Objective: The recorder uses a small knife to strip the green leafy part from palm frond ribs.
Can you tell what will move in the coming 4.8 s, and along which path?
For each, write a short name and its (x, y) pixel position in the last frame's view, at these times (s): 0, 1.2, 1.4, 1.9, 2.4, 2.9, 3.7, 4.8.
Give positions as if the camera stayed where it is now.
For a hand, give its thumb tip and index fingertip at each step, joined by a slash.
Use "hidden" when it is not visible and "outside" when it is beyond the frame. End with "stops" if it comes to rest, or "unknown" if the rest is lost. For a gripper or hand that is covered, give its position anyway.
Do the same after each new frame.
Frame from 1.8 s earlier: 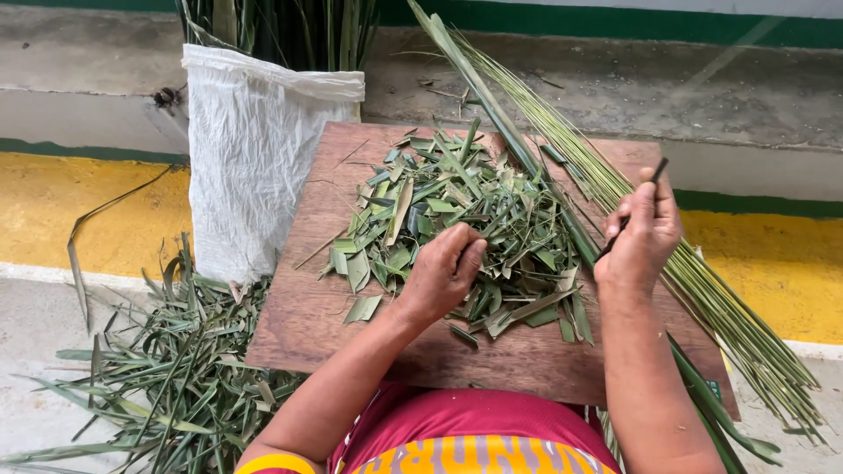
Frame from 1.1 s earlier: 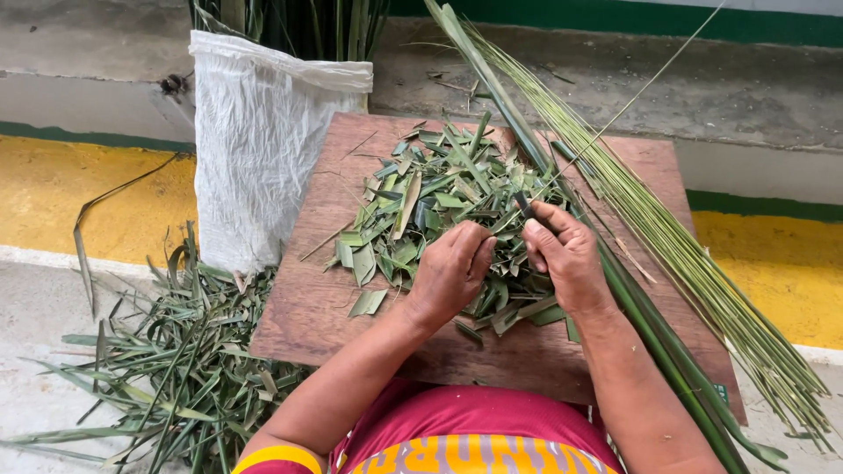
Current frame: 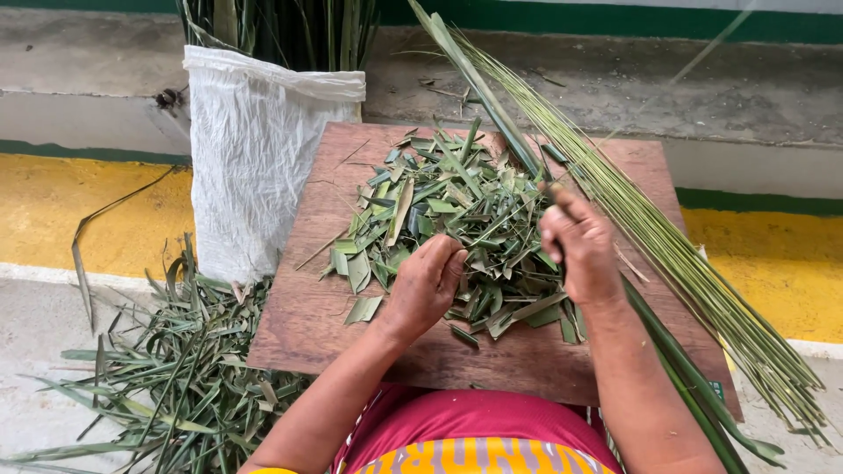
small black knife: (553, 211) (630, 207) (641, 214) (519, 224) (517, 210) (610, 217) (529, 242) (472, 254)
thin palm rib: (610, 137) (586, 206) (573, 214) (568, 181) (562, 147) (557, 222) (481, 261) (449, 285)
left hand: (466, 255)/(456, 259) (350, 308)/(345, 308) (278, 297)/(273, 298) (373, 290)/(380, 306) (428, 329)/(430, 341) (356, 352)/(359, 368) (485, 296)/(476, 270) (457, 261)/(466, 254)
right hand: (559, 207)/(550, 190) (635, 188)/(630, 176) (651, 188)/(648, 173) (518, 238)/(506, 209) (518, 228)/(510, 224) (626, 187)/(617, 181) (499, 255)/(492, 247) (477, 263)/(492, 214)

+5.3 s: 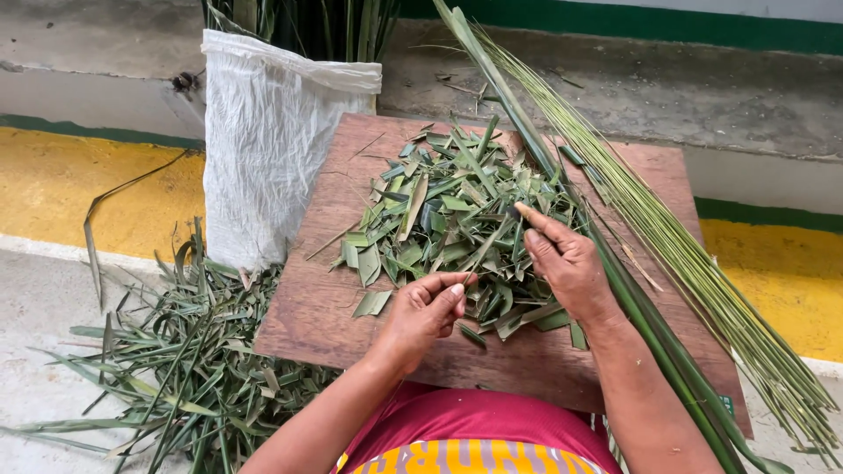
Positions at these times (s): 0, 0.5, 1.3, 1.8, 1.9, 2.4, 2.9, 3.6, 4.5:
small black knife: (522, 220) (488, 262) (487, 277) (524, 234) (504, 269) (500, 285) (515, 265) (502, 261) (606, 274)
thin palm rib: (468, 273) (468, 274) (458, 304) (472, 296) (472, 295) (469, 303) (474, 300) (468, 302) (457, 279)
left hand: (461, 290)/(474, 278) (466, 289)/(476, 275) (463, 292)/(481, 262) (468, 304)/(488, 276) (467, 299)/(485, 271) (471, 307)/(491, 284) (474, 310)/(490, 279) (469, 306)/(484, 275) (442, 294)/(445, 278)
right hand: (528, 240)/(522, 210) (497, 273)/(511, 208) (489, 291)/(517, 206) (525, 255)/(526, 215) (509, 274)/(523, 209) (499, 295)/(521, 208) (510, 278)/(519, 213) (502, 276)/(512, 209) (584, 268)/(568, 261)

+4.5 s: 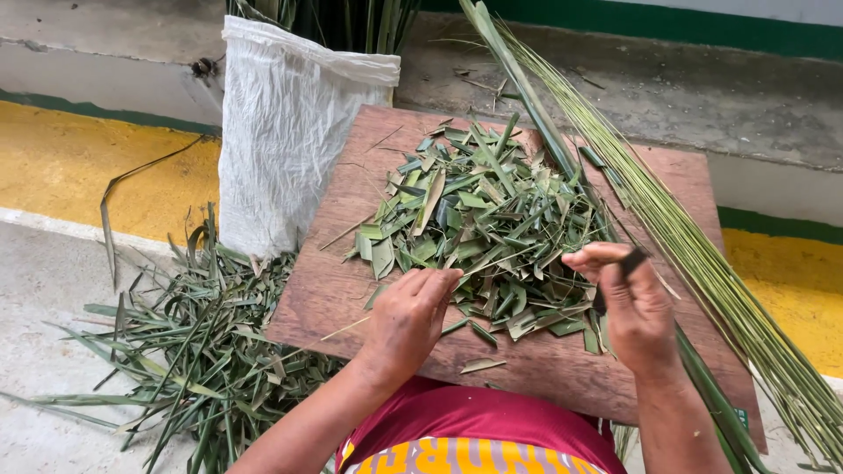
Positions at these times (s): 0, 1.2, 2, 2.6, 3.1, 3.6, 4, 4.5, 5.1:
small black knife: (619, 274) (689, 256) (705, 240) (663, 230) (784, 254) (772, 317) (657, 325) (679, 314) (715, 290)
thin palm rib: (468, 274) (694, 118) (787, 116) (734, 96) (718, 135) hidden hidden hidden hidden
bunch of long green palm leaves: (603, 226) (603, 226) (603, 226) (603, 226) (603, 226) (603, 226) (603, 226) (624, 262) (638, 204)
left hand: (452, 288)/(456, 272) (264, 217)/(221, 206) (657, 345)/(651, 318) (616, 312)/(612, 310) (424, 269)/(415, 273) (452, 308)/(454, 261) (509, 350)/(526, 325) (489, 336)/(501, 315) (525, 325)/(541, 304)
right hand: (597, 267)/(581, 260) (641, 245)/(632, 235) (711, 197)/(688, 197) (664, 188)/(639, 186) (754, 257)/(741, 266) (752, 321)/(778, 306) (643, 335)/(671, 318) (659, 315)/(675, 305) (700, 284)/(721, 281)

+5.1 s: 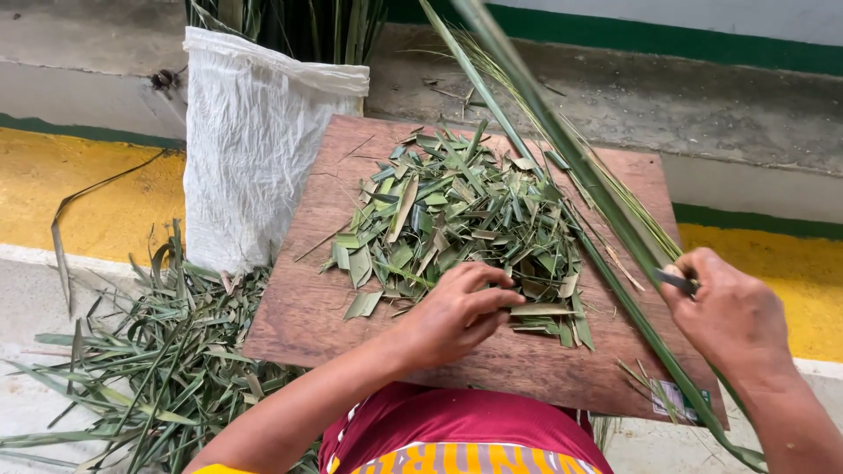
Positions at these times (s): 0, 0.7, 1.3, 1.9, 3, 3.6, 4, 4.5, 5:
small black knife: (678, 282) (631, 310) (633, 288) (586, 311) (644, 295) (602, 247) (583, 215) (510, 264) (521, 246)
long green palm leaf: (599, 191) (528, 220) (506, 211) (518, 209) (457, 160) (481, 199) (500, 230) (464, 264) (464, 249)
bunch of long green palm leaves: (609, 200) (544, 233) (545, 229) (544, 232) (579, 226) (587, 240) stops
left hand: (504, 321)/(519, 301) (560, 247)/(558, 244) (532, 249)/(535, 214) (535, 244)/(520, 227) (346, 92)/(343, 76) outside (318, 339)/(344, 287) (386, 320)/(387, 283) (505, 175)/(508, 165)
right hand: (665, 277)/(683, 274) (607, 297)/(618, 295) (598, 282)/(597, 288) (591, 291)/(606, 288) (638, 296)/(649, 263) (578, 236)/(561, 237) (582, 180)/(558, 164) (476, 249)/(468, 257) (484, 247)/(480, 255)

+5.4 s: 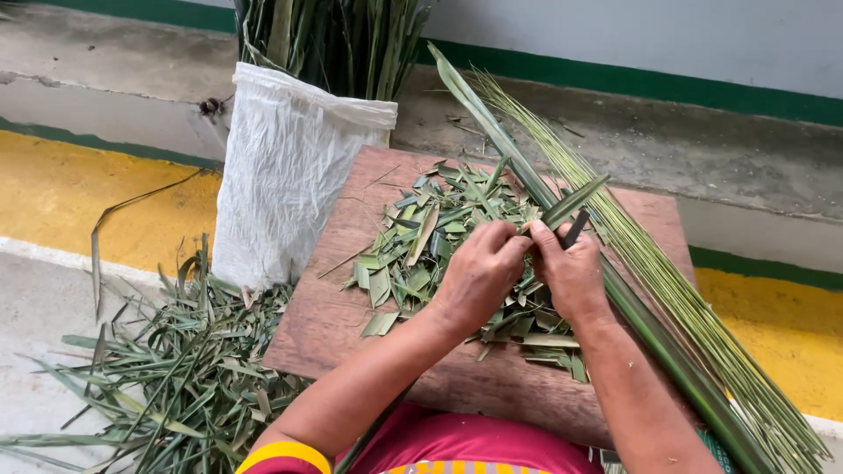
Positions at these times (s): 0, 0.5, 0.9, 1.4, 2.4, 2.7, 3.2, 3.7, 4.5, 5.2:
small black knife: (574, 230) (547, 260) (566, 229) (569, 236) (543, 257) (547, 255) (554, 251) (561, 247) (552, 243) (506, 235)
long green palm leaf: (461, 309) (448, 307) (442, 306) (456, 308) (464, 299) (460, 305) (464, 299) (467, 309) (423, 281) (428, 344)
left hand: (519, 257)/(525, 239) (498, 229)/(498, 231) (496, 223)/(501, 241) (515, 249)/(503, 257) (507, 242)/(508, 251) (507, 235)/(510, 243) (508, 237)/(504, 252) (521, 249)/(514, 265) (457, 195)/(461, 208) (503, 244)/(501, 241)
right hand: (538, 224)/(527, 234) (552, 218)/(537, 213) (586, 217)/(558, 194) (531, 238)/(531, 235) (543, 233)/(528, 216) (524, 248)/(510, 230) (521, 251)/(514, 226) (537, 237)/(538, 241) (528, 240)/(537, 244) (508, 244)/(515, 207)

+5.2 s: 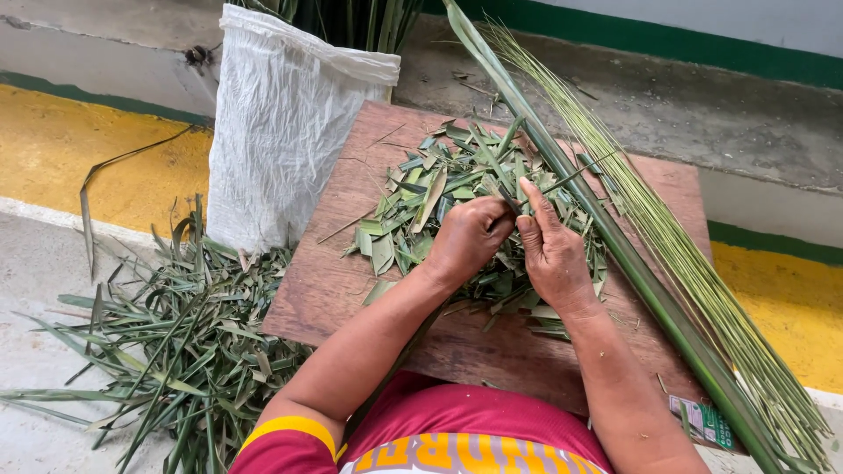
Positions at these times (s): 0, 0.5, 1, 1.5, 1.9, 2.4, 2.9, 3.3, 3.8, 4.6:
small black knife: (516, 209) (528, 221) (566, 218) (650, 199) (563, 228) hidden hidden hidden (580, 220) (518, 211)
long green palm leaf: (432, 320) (427, 329) (429, 322) (425, 309) (440, 313) (440, 309) (439, 310) (442, 308) (448, 308) (432, 320)
left hand: (512, 219)/(510, 215) (521, 224)/(516, 219) (519, 219)/(522, 207) (498, 196)/(494, 208) (524, 220)/(518, 229) (515, 212)/(511, 221) (518, 215)/(520, 225) (524, 220)/(523, 235) (531, 223)/(535, 246) (516, 221)/(522, 214)
right hand: (518, 219)/(527, 180) (532, 220)/(548, 180) (545, 213)/(550, 209) (636, 188)/(621, 199) (535, 215)/(531, 218) (547, 214)/(524, 189) (536, 224)/(521, 201) (546, 229)/(536, 188) (556, 210)/(562, 214) (523, 224)/(541, 174)

